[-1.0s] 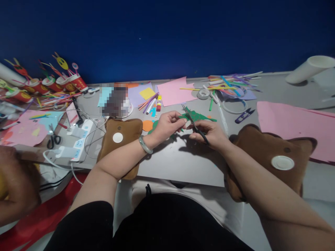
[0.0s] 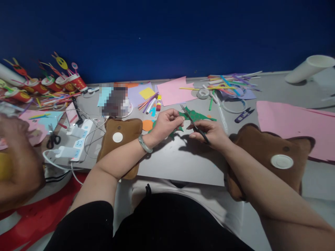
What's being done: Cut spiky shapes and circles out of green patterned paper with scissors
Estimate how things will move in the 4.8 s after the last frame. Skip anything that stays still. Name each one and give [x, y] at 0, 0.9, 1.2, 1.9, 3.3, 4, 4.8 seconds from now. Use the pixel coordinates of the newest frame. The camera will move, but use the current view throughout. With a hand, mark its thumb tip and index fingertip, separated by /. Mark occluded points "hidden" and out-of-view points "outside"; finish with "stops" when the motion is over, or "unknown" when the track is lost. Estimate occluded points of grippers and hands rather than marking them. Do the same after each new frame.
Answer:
small green paper piece: [184, 116] [184, 116] [182, 115] [188, 122] [187, 121] [184, 116] [187, 122]
right hand: [185, 137]/[188, 131] [183, 135]/[189, 130] [183, 134]/[188, 130] [186, 130]/[190, 125] [180, 134]/[185, 130] stops

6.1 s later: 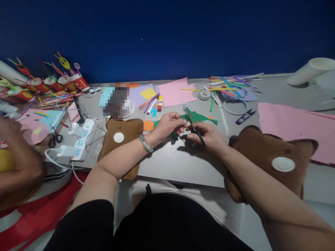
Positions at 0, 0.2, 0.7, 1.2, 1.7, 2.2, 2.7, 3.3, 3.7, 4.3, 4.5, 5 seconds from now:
black-handled scissors: [192, 125] [192, 126] [193, 125] [192, 125] [193, 125] [196, 123] stops
small green paper piece: [187, 123] [188, 123] [186, 122] [188, 123] [187, 121] [187, 121] [187, 121] [186, 120] [185, 121] [181, 125] stops
left hand: [189, 121]/[179, 121] [188, 121]/[179, 121] [190, 119]/[178, 120] [194, 117]/[179, 121] [192, 116]/[180, 119] [190, 113]/[184, 119] [188, 115]/[185, 118] [178, 125]/[185, 115] [177, 125]/[176, 122] [178, 124]/[176, 121] [175, 124]/[176, 121] [174, 124]/[176, 121]
right hand: [183, 137]/[188, 132] [183, 137]/[188, 132] [184, 136]/[188, 132] [183, 137]/[188, 132] [183, 136]/[188, 131] [184, 133]/[189, 129] [184, 131]/[190, 128] stops

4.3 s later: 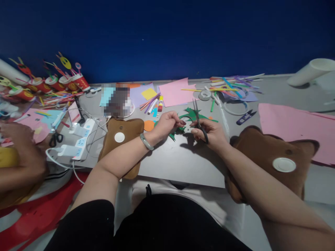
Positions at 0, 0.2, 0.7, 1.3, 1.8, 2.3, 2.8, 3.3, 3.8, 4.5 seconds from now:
small green paper piece: [182, 125] [181, 126] [181, 125] [184, 122] [189, 120] stops
left hand: [178, 124]/[177, 121] [176, 124]/[177, 121] [175, 124]/[176, 121] [183, 122]/[183, 118] [191, 118]/[181, 124] [191, 119]/[180, 125] [190, 119]/[180, 125] [192, 119]/[178, 124] [190, 119]/[180, 124] [189, 121]/[178, 125]
right hand: [186, 129]/[191, 127] [186, 129]/[192, 127] [186, 130]/[192, 127] [184, 131]/[189, 128] [183, 135]/[189, 131] [183, 137]/[188, 131] [184, 135]/[190, 132] [184, 136]/[190, 132] stops

